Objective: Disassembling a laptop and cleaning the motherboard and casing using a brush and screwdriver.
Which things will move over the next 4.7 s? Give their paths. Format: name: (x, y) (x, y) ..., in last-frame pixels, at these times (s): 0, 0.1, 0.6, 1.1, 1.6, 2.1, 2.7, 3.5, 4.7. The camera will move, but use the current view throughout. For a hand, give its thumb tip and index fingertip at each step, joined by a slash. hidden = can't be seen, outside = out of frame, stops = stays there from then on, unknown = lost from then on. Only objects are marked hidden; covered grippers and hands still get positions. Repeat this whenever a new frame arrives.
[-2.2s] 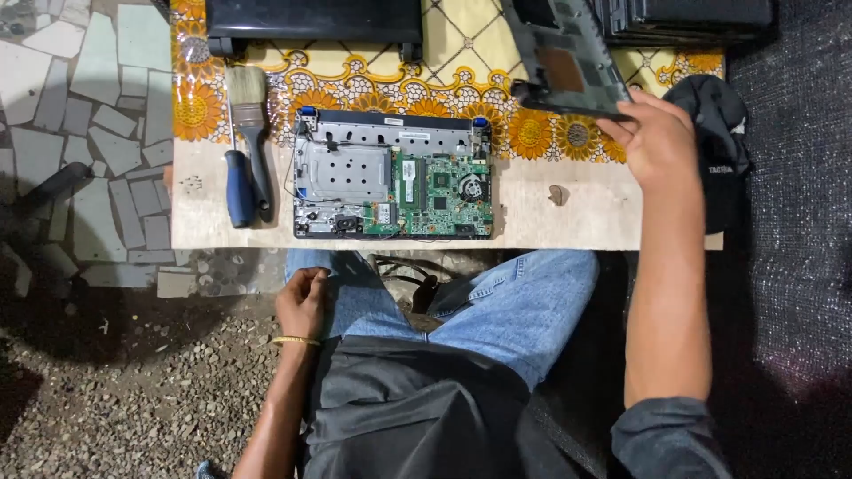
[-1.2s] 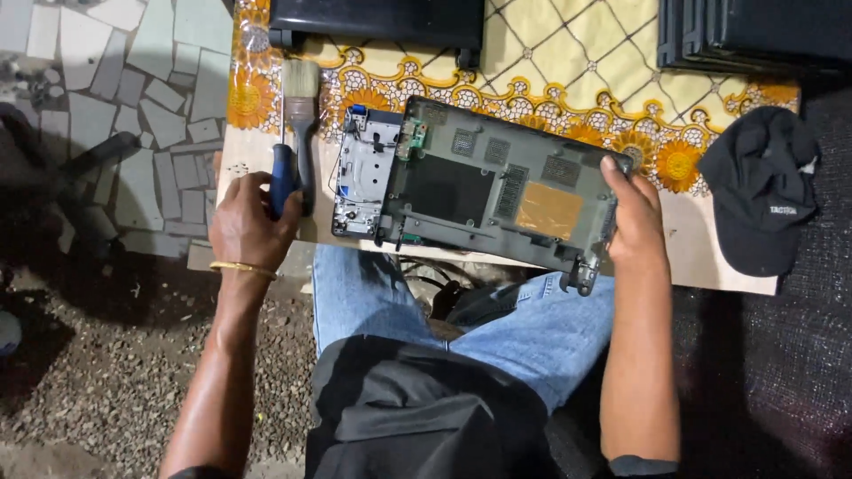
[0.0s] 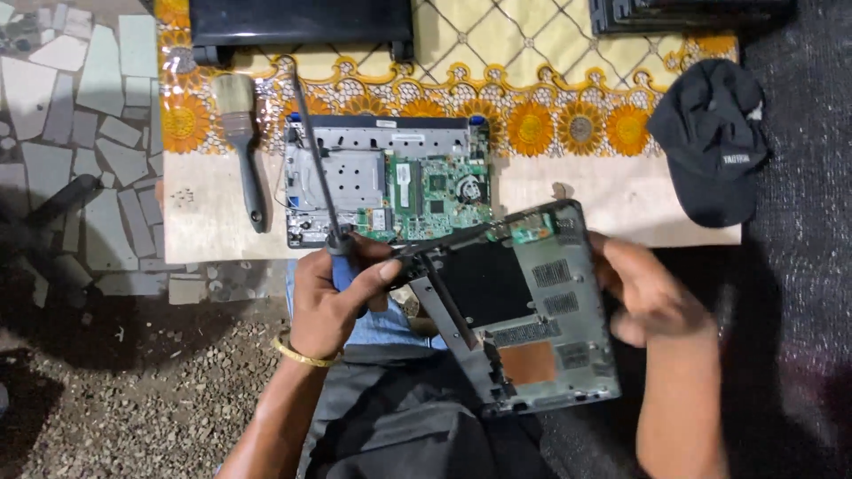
dark laptop bottom cover with copper patch: (516, 306) (520, 318) (521, 321) (520, 326) (514, 328) (512, 329) (489, 339) (519, 330) (513, 350)
blue-handled screwdriver: (333, 224) (356, 236) (408, 319) (399, 309) (387, 310) (384, 312) (362, 374) (384, 314) (388, 359)
small green circuit board: (528, 230) (540, 244) (518, 221) (519, 227) (513, 229) (511, 236) (515, 362) (513, 249) (519, 279)
left hand: (391, 272)/(387, 257) (407, 278)/(401, 265) (371, 386)/(387, 327) (358, 385)/(375, 319) (344, 377)/(363, 321) (346, 374)/(358, 317) (302, 410)/(329, 372) (343, 367)/(355, 320) (351, 404)/(366, 362)
right hand: (621, 329)/(567, 240) (534, 274)/(510, 206) (519, 244)/(505, 213) (516, 247)/(506, 224) (508, 252)/(500, 223) (506, 260)/(500, 235) (528, 365)/(505, 315) (506, 266)/(502, 234) (507, 288)/(505, 254)

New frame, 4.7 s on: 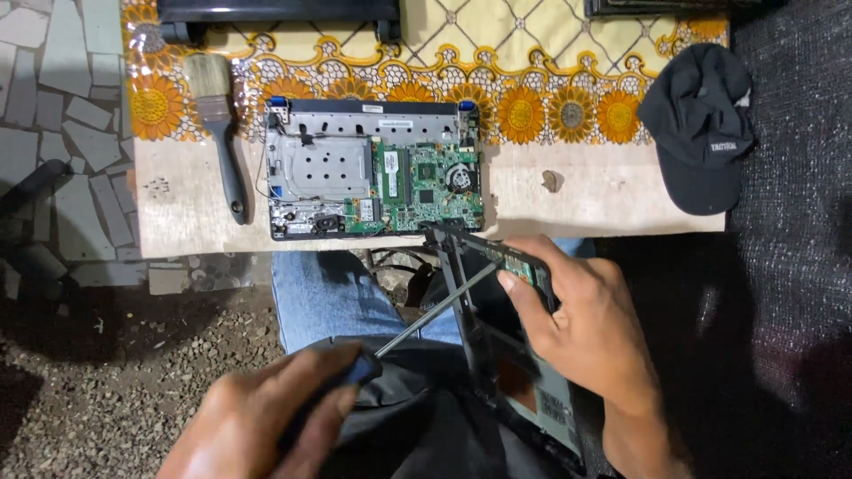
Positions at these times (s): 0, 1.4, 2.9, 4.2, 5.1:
dark laptop bottom cover with copper patch: (513, 343) (493, 332) (501, 317) (506, 310) (504, 309)
blue-handled screwdriver: (382, 351) (357, 321) (375, 281) (384, 283) (387, 283)
small green circuit board: (519, 270) (477, 234) (492, 212) (497, 208) (499, 208)
left hand: (344, 399)/(360, 356) (329, 366)/(300, 368) (358, 331)/(315, 263) (346, 320)/(340, 311) (354, 318)/(348, 302)
right hand: (507, 280)/(506, 244) (472, 246)/(474, 221) (490, 224)/(494, 218) (496, 221)/(506, 224) (501, 220)/(507, 224)

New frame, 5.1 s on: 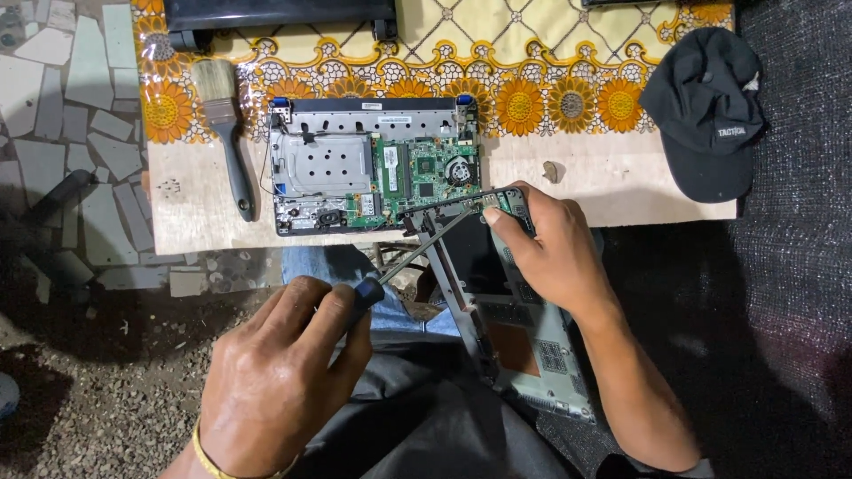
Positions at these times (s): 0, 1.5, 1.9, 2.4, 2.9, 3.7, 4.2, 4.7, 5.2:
dark laptop bottom cover with copper patch: (503, 303) (506, 302) (502, 301) (505, 297) (500, 287) (499, 271) (494, 260) (517, 246) (517, 231)
blue-handled screwdriver: (383, 278) (392, 280) (387, 272) (393, 247) (399, 246) (191, 197) (213, 181) (214, 212) (446, 271)
small green circuit board: (495, 204) (497, 202) (496, 202) (498, 195) (493, 188) (484, 183) (481, 173) (539, 142) (568, 136)
left hand: (353, 312)/(346, 296) (363, 329)/(345, 279) (365, 309)/(324, 303) (370, 295)/(339, 233) (378, 277)/(345, 284) (199, 220)/(170, 226) (222, 206)/(197, 206) (216, 232)/(206, 230) (423, 344)/(446, 294)
right hand: (497, 216)/(504, 219) (498, 214)/(509, 220) (496, 216)/(509, 220) (500, 207)/(506, 207) (493, 203)/(506, 211) (492, 196)/(492, 191) (493, 184)/(493, 179) (536, 150)/(542, 153) (573, 151)/(576, 144)

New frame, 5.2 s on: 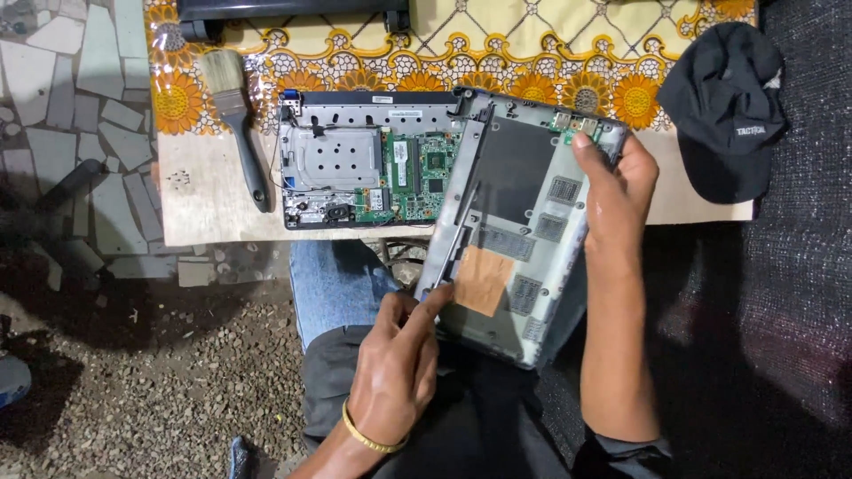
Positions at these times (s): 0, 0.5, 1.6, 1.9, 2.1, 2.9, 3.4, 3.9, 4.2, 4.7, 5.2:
dark laptop bottom cover with copper patch: (522, 226) (514, 238) (530, 230) (540, 240) (558, 254) (553, 309) (562, 276) (561, 272) (559, 270) (565, 274) (572, 265)
blue-handled screwdriver: (449, 266) (450, 238) (457, 272) (477, 258) (494, 231) (509, 207) (508, 211) (499, 220) (495, 226) (508, 204) (503, 207)
small green circuit board: (575, 129) (564, 141) (591, 144) (605, 158) (619, 181) (618, 250) (625, 207) (619, 202) (620, 205) (625, 208) (636, 198)
left hand: (424, 339)/(448, 289) (439, 309)/(440, 261) (447, 326)/(461, 271) (459, 320)/(477, 267) (473, 280)/(499, 233) (488, 240)/(509, 213) (487, 244)/(508, 218) (472, 256)/(498, 225) (466, 258)/(488, 230) (488, 239)/(509, 207) (483, 241)/(505, 212)
right hand: (580, 145)/(583, 137) (569, 159)/(572, 151) (594, 160)/(597, 154) (607, 172)/(609, 163) (615, 182)/(630, 186) (613, 243)/(641, 257) (612, 204)/(640, 213) (617, 203)/(643, 215) (613, 200)/(640, 212) (618, 205)/(639, 212) (631, 195)/(649, 202)

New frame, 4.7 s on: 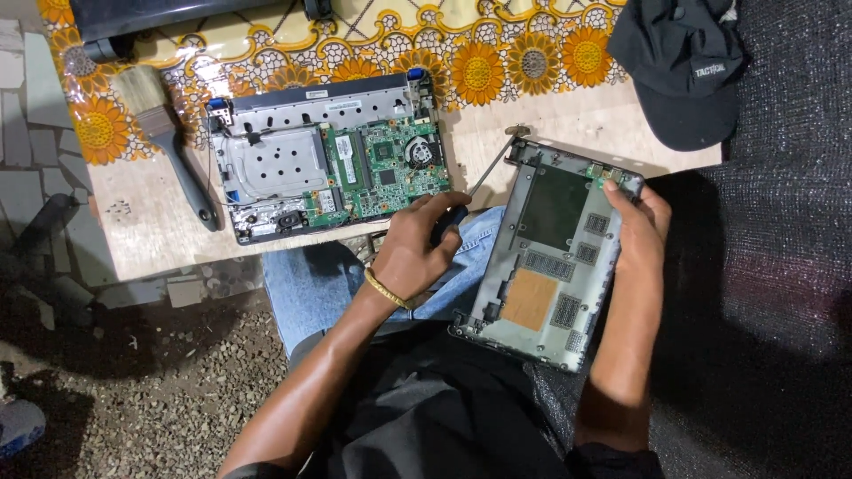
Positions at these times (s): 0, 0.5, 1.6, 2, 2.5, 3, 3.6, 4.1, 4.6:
dark laptop bottom cover with copper patch: (550, 253) (556, 243) (567, 244) (570, 242) (577, 242) (573, 254) (573, 239) (567, 235) (574, 233)
blue-handled screwdriver: (471, 194) (467, 198) (465, 194) (466, 196) (459, 200) (453, 172) (451, 180) (433, 193) (378, 215)
small green circuit board: (604, 176) (614, 164) (616, 155) (617, 148) (622, 145) (615, 162) (620, 145) (615, 144) (634, 150)
left hand: (456, 234)/(473, 197) (452, 236)/(471, 202) (442, 235)/(463, 199) (447, 232)/(465, 201) (443, 244)/(458, 208) (432, 194)/(453, 179) (428, 203)/(449, 184) (412, 223)/(425, 195) (368, 249)/(368, 207)
right hand: (596, 174)/(620, 178) (607, 163)/(628, 167) (625, 169)/(625, 165) (608, 154)/(619, 151) (614, 153)/(619, 150) (609, 172)/(616, 169) (617, 153)/(624, 150) (624, 159)/(623, 154) (632, 147)/(654, 153)

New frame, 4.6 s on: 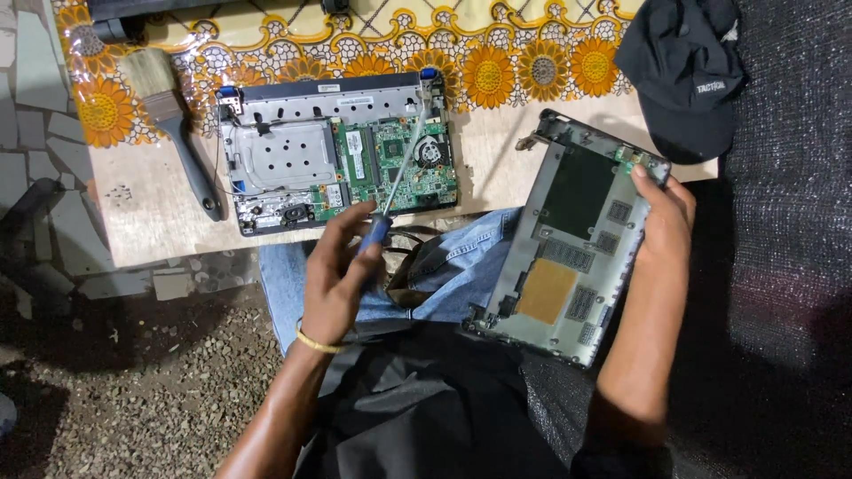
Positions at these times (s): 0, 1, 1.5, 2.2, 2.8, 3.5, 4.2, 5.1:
dark laptop bottom cover with copper patch: (572, 239) (450, 284) (446, 273) (465, 37) (495, 20) stops
blue-handled screwdriver: (386, 213) (361, 276) (358, 267) (375, 66) (475, 103) (158, 178) (174, 173) (162, 177)
paintbrush with dark handle: (173, 129) (173, 129) (173, 129) (173, 129) (173, 129) (173, 129) (173, 129) (98, 162)
small green circuit board: (634, 161) (491, 181) (473, 190) (598, 227) (573, 225) (438, 210) (425, 213) (444, 199)
left hand: (375, 246)/(375, 204) (404, 299)/(387, 297) (403, 289)/(384, 290) (422, 67)/(400, 70) (517, 113)/(500, 89) (197, 227)/(152, 182) (232, 189)/(210, 198) (144, 216)/(148, 226)
right hand: (633, 157)/(652, 164) (479, 194)/(500, 165) (485, 184)/(479, 192) (629, 226)/(607, 228) (572, 237)/(584, 223) (440, 229)/(448, 191) (428, 227)/(434, 191) (453, 203)/(452, 185)

